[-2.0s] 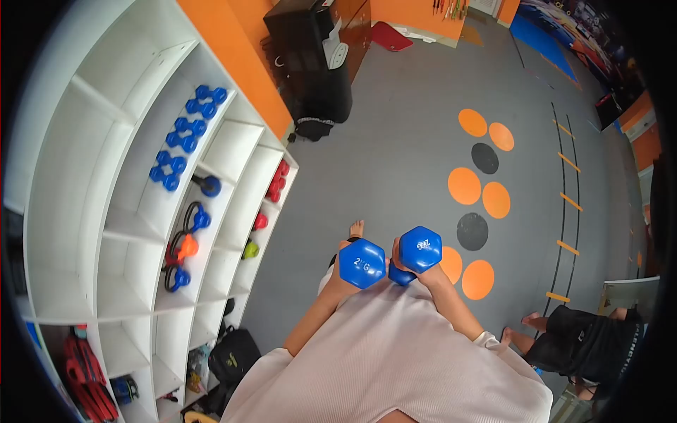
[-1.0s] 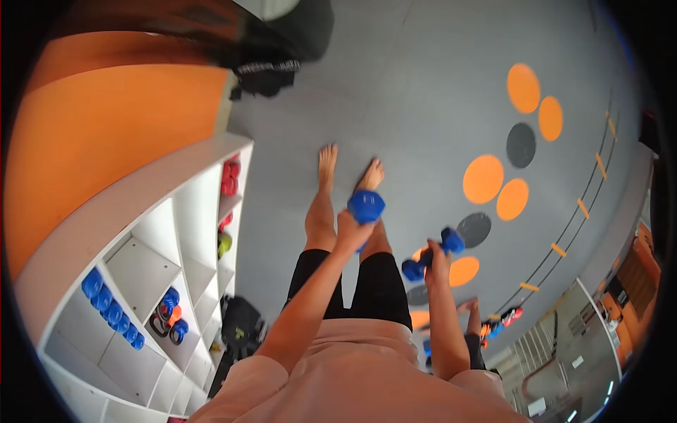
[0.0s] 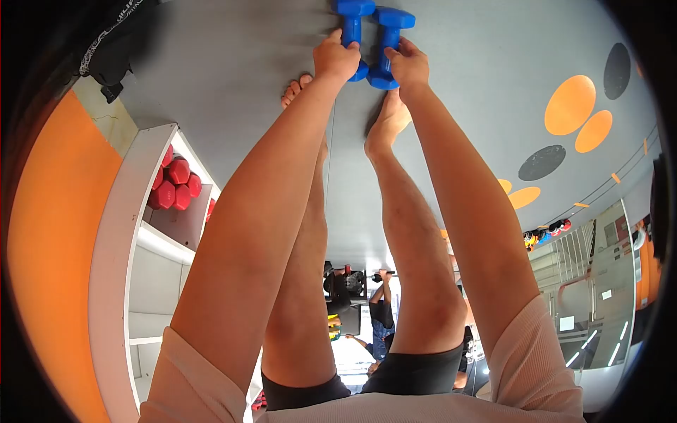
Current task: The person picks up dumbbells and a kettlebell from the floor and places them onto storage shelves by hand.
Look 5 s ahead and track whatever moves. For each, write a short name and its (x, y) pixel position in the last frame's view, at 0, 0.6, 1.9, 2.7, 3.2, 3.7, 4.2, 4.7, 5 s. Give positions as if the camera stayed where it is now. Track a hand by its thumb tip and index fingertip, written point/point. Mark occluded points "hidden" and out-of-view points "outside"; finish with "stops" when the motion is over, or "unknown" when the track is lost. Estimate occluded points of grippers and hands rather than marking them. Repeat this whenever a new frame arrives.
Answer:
blue dumbbell: (195, 399) (195, 399) (195, 399) (195, 399) (195, 399) (195, 399) (184, 375) (192, 386) (213, 402)
blue dumbbell: (190, 405) (190, 405) (190, 405) (190, 405) (190, 405) (190, 405) (179, 386) (187, 392) (213, 404)
left hand: (357, 44)/(349, 40) (263, 252)/(269, 245) outside outside (290, 415)/(287, 412) (211, 403)/(207, 399) (173, 383)/(172, 376) (177, 392)/(176, 388) (207, 405)/(211, 403)
right hand: (386, 50)/(398, 40) (445, 236)/(441, 223) outside outside outside outside (172, 395)/(160, 390) (182, 401)/(172, 398) (211, 408)/(208, 411)

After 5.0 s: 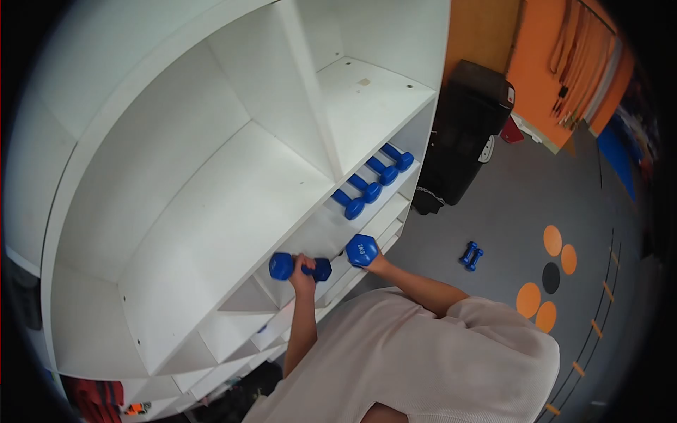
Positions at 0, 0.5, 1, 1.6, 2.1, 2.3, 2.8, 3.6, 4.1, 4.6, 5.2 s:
blue dumbbell: (299, 268) (430, 262) (512, 271) (519, 267) (493, 264) (486, 268) stops
blue dumbbell: (363, 253) (491, 270) (545, 295) (541, 276) (502, 274) (493, 276) stops
left hand: (301, 254)/(300, 263) (437, 264)/(433, 265) (513, 280)/(515, 276) (520, 275)/(521, 273) (494, 266)/(492, 268) (488, 266)/(486, 267) (485, 266)/(483, 268) (494, 239)/(492, 241) (513, 345)/(512, 342) (459, 368)/(462, 363) (385, 247)/(387, 245)
right hand: (348, 251)/(353, 243) (482, 266)/(489, 265) (539, 290)/(543, 290) (535, 276)/(536, 277) (499, 272)/(498, 273) (493, 270)/(492, 272) (491, 273)/(490, 276) (561, 250)/(558, 252) (532, 263)/(530, 266) (507, 296)/(503, 301) (430, 219)/(427, 223)

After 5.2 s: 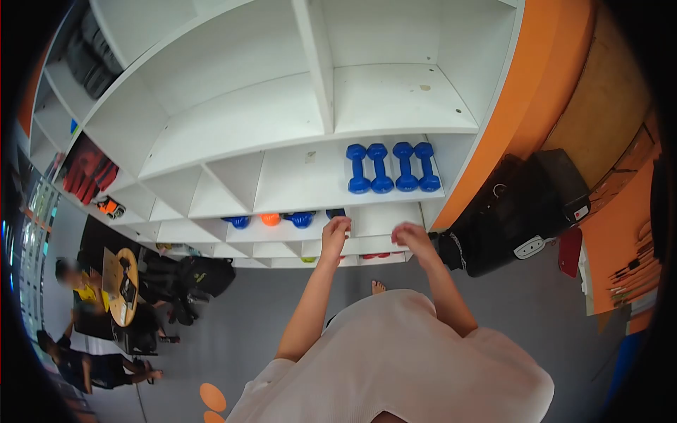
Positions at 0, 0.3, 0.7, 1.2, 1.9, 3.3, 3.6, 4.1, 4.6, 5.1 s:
blue dumbbell: (358, 168) (358, 168) (358, 180) (359, 182) (350, 209) outside outside (460, 406) (442, 380) (444, 371)
blue dumbbell: (380, 168) (380, 168) (378, 178) (377, 182) (388, 200) outside outside (463, 418) (440, 388) (445, 378)
left hand: (346, 222)/(350, 223) (354, 179)/(350, 177) (363, 165)/(360, 168) (363, 160)/(362, 164) (361, 208)/(357, 208) outside outside (459, 410)/(461, 409) (447, 381)/(446, 381) (451, 372)/(449, 372)
right hand: (400, 234)/(395, 235) (381, 163)/(388, 162) (372, 167)/(387, 162) (372, 171)/(379, 168) (375, 201)/(379, 194) outside outside (470, 415)/(470, 415) (448, 381)/(446, 381) (449, 380)/(446, 380)

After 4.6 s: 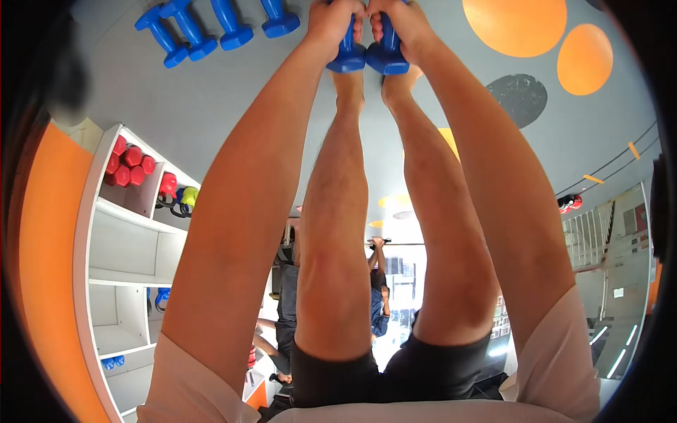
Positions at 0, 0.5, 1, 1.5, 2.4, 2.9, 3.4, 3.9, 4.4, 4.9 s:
blue dumbbell: (346, 34) outside outside outside stops
blue dumbbell: (389, 36) outside outside outside stops
left hand: (361, 11)/(362, 16) outside outside (269, 298)/(268, 287) outside (335, 419)/(331, 417) (292, 412)/(287, 410) (242, 394)/(239, 392) (193, 380)/(191, 378) (136, 372)/(132, 366)
right hand: (365, 11)/(360, 15) outside outside (441, 362)/(424, 354) outside outside outside (225, 420)/(225, 417) (183, 410)/(182, 407) (126, 385)/(120, 380)

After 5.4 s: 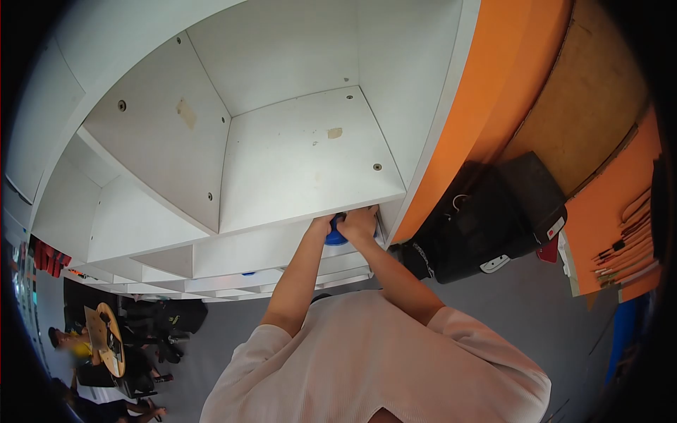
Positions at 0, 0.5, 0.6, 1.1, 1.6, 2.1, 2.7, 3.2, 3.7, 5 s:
blue dumbbell: (334, 227) (319, 253) (324, 268) (262, 335) (291, 420) outside outside outside outside (423, 394)
blue dumbbell: (365, 224) (359, 226) (358, 224) (356, 318) outside outside outside hidden outside (426, 406)
left hand: (339, 195)/(339, 197) (336, 247)/(331, 249) (335, 263)/(329, 261) (287, 336)/(276, 337) outside outside outside outside outside (434, 391)/(431, 392)
right hand: (343, 215)/(355, 195) (341, 198)/(348, 189) (344, 198)/(349, 196) (337, 311)/(358, 300) outside outside outside unknown

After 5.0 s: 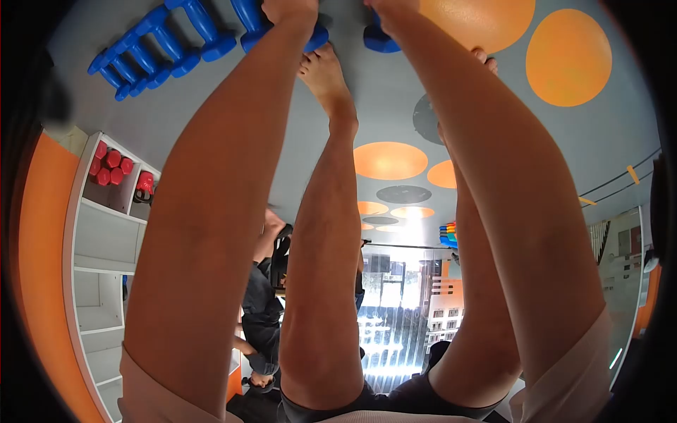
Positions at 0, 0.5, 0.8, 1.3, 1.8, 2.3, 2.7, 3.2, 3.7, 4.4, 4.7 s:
blue dumbbell: (308, 16) outside (318, 0) (318, 0) (318, 0) hidden hidden hidden hidden hidden hidden
blue dumbbell: (383, 18) outside outside outside outside hidden hidden hidden hidden hidden hidden
left hand: outside outside (321, 19)/(293, 18) outside outside (290, 419)/(288, 419) (258, 393)/(257, 392) (245, 367)/(244, 367) (227, 350)/(226, 349) (216, 343)/(215, 343) (204, 333)/(203, 332)
right hand: outside (348, 8)/outside (417, 85)/(433, 48) outside outside outside/(277, 420) (245, 404)/(242, 401) (212, 386)/(212, 384) (198, 369)/(198, 366) (197, 354)/(198, 352) (185, 347)/(186, 344)

